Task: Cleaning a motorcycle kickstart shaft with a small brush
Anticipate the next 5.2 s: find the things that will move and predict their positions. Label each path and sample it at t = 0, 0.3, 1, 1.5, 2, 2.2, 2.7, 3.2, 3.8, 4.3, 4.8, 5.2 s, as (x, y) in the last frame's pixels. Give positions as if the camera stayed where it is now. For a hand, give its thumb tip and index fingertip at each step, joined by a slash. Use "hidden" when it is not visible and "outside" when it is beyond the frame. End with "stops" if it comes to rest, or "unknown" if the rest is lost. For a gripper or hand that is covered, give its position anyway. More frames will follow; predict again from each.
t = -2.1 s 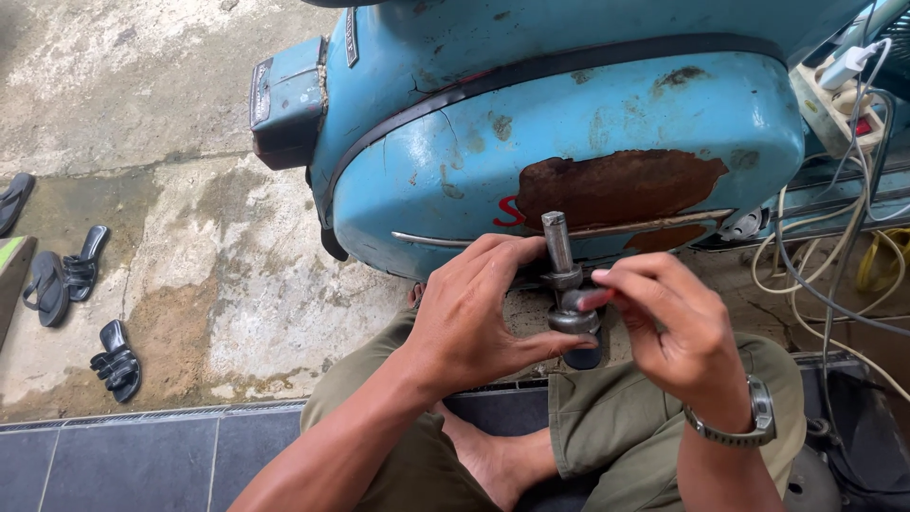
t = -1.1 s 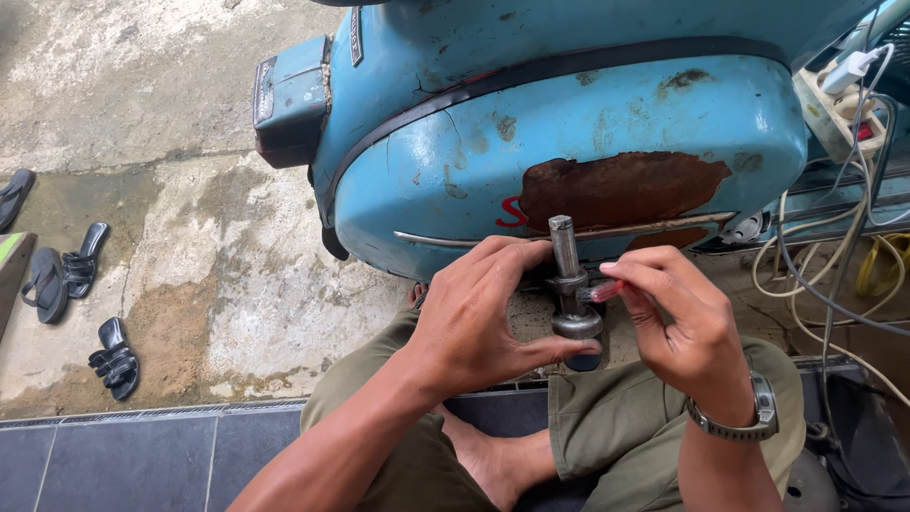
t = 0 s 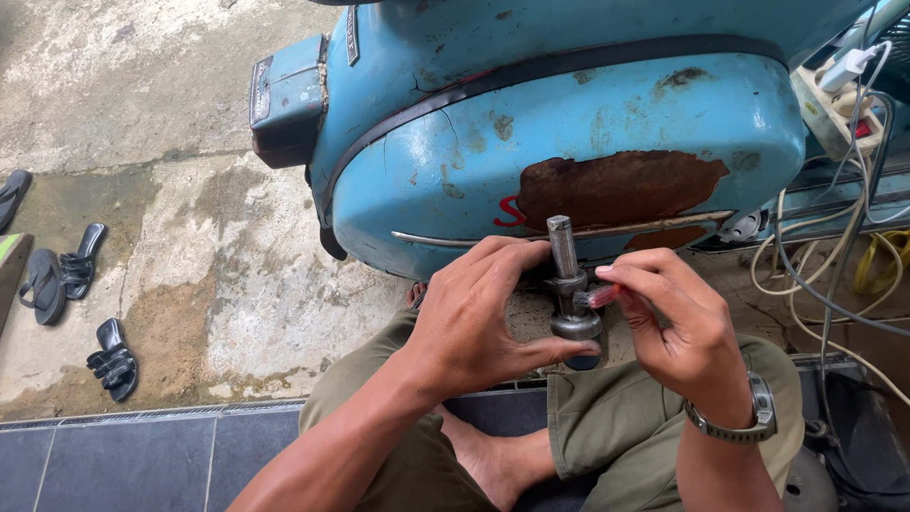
metal kickstart shaft: (569, 284) (569, 284) (568, 285) (568, 285) (566, 285) (568, 285) (558, 291) (450, 330) (443, 328) (460, 326) stops
small red-handled brush: (601, 296) (601, 296) (605, 293) (597, 307) (603, 290) (600, 299) (588, 301) (491, 310) (483, 310) (506, 320) (508, 311) (513, 317)
left hand: (594, 355)/(554, 251) (593, 356)/(554, 248) (592, 355)/(555, 248) (592, 357)/(552, 250) (592, 355)/(552, 250) (593, 356)/(552, 249) (589, 359)/(540, 255) (496, 379)/(418, 305) (492, 375)/(416, 307) (504, 371)/(434, 305) (507, 374)/(437, 303) (514, 373)/(442, 303)
right hand: (624, 291)/(601, 274) (624, 291)/(601, 275) (628, 286)/(606, 271) (623, 300)/(595, 283) (623, 287)/(602, 270) (620, 293)/(595, 276) (607, 293)/(579, 279) (503, 296)/(474, 292) (492, 297)/(466, 296) (511, 304)/(489, 304) (510, 301)/(489, 295) (517, 305)/(492, 302)

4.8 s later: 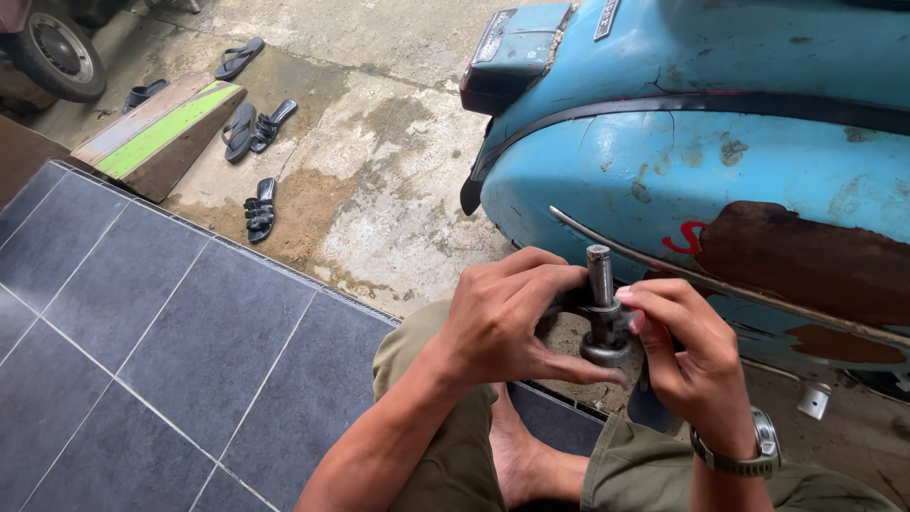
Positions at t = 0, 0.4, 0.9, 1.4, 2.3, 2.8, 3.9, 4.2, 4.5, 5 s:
metal kickstart shaft: (603, 310) (605, 312) (612, 314) (612, 315) (620, 316) (626, 316) (630, 315) (629, 314) (620, 311) (612, 314)
small red-handled brush: (634, 321) (636, 330) (641, 315) (641, 335) (650, 336) (653, 319) (658, 328) (654, 314) (652, 315) (643, 335)
left hand: (621, 371)/(588, 277) (629, 374)/(595, 279) (635, 383)/(599, 281) (634, 381)/(600, 283) (642, 391)/(610, 280) (646, 392)/(615, 280) (652, 392)/(617, 279) (647, 390)/(618, 275) (642, 385)/(608, 276) (633, 388)/(598, 279)
right hand: (641, 314)/(622, 299) (644, 322)/(625, 306) (647, 309)/(631, 295) (651, 325)/(629, 310) (659, 328)/(640, 311) (657, 312)/(640, 296) (664, 320)/(648, 302) (665, 310)/(647, 294) (661, 316)/(646, 298) (648, 331)/(631, 314)

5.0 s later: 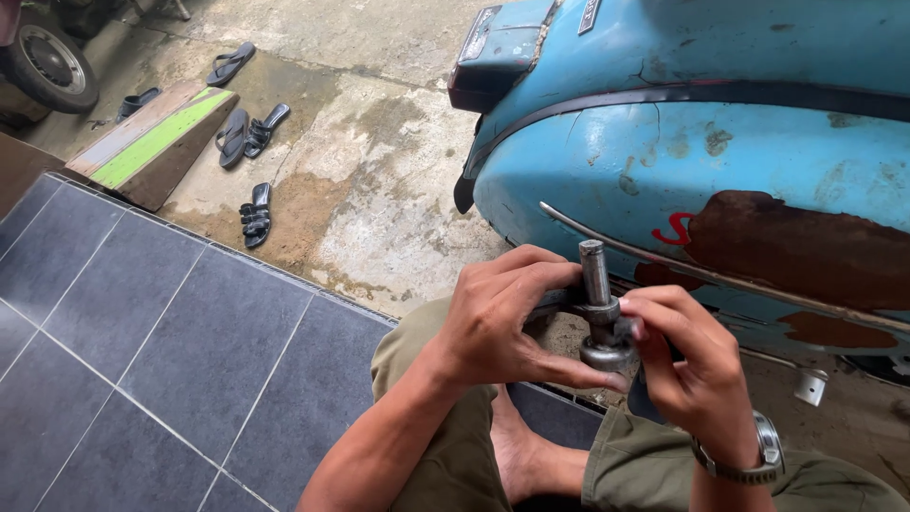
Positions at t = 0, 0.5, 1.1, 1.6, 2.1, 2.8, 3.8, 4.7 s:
small red-handled brush: (634, 329) (631, 314) (638, 310) (641, 327) (641, 325) (643, 336) (643, 325) (645, 317)
right hand: (639, 324)/(622, 308) (637, 316)/(622, 302) (641, 313)/(625, 295) (645, 323)/(629, 305) (645, 322)/(629, 303) (651, 326)/(632, 311) (650, 317)/(632, 299) (652, 314)/(636, 294)

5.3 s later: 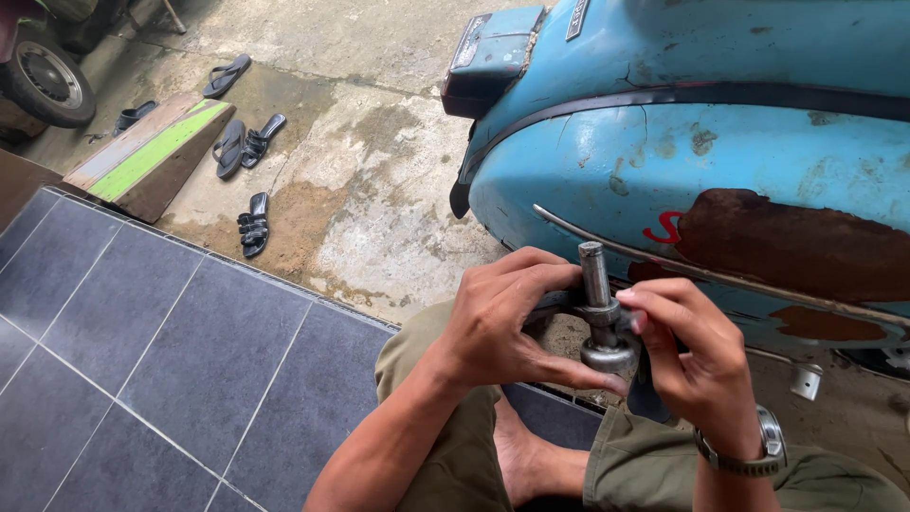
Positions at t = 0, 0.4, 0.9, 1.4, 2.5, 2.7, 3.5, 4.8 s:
right hand: (642, 313)/(623, 298) (646, 304)/(627, 288) (649, 316)/(627, 302) (653, 317)/(631, 299) (659, 322)/(632, 308) (659, 307)/(639, 294) (658, 323)/(634, 306) (660, 316)/(640, 298)

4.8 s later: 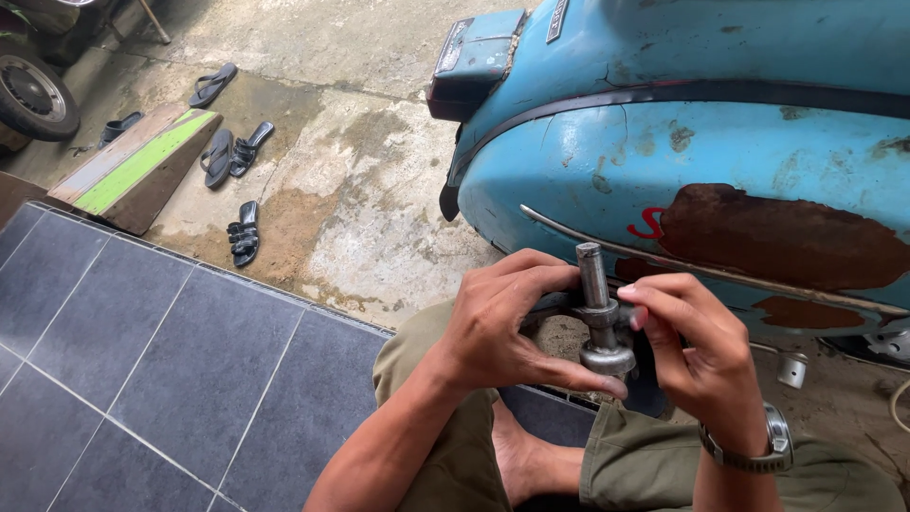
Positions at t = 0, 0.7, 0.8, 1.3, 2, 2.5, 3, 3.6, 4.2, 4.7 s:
metal kickstart shaft: (599, 313) (671, 317) (675, 317) (681, 329) (670, 332) (698, 339) (712, 342) (709, 351) (720, 360) (721, 360)
small red-handled brush: (634, 320) (706, 333) (711, 342) (713, 348) (697, 359) (724, 340) (734, 367) (747, 364) (753, 371) (753, 352)
left hand: (620, 393)/(583, 273) (679, 407)/(659, 273) (682, 406)/(662, 269) (691, 415)/(677, 286) (680, 415)/(661, 291) (706, 421)/(691, 292) (716, 432)/(713, 297) (711, 445)/(711, 307) (721, 455)/(721, 315) (723, 455)/(721, 315)
right hand: (644, 311)/(624, 294) (714, 321)/(693, 302) (721, 334)/(700, 312) (726, 334)/(704, 312) (707, 345)/(687, 323) (737, 335)/(717, 311) (750, 353)/(728, 329) (760, 355)/(740, 328) (766, 360)/(743, 335) (766, 350)/(747, 325)

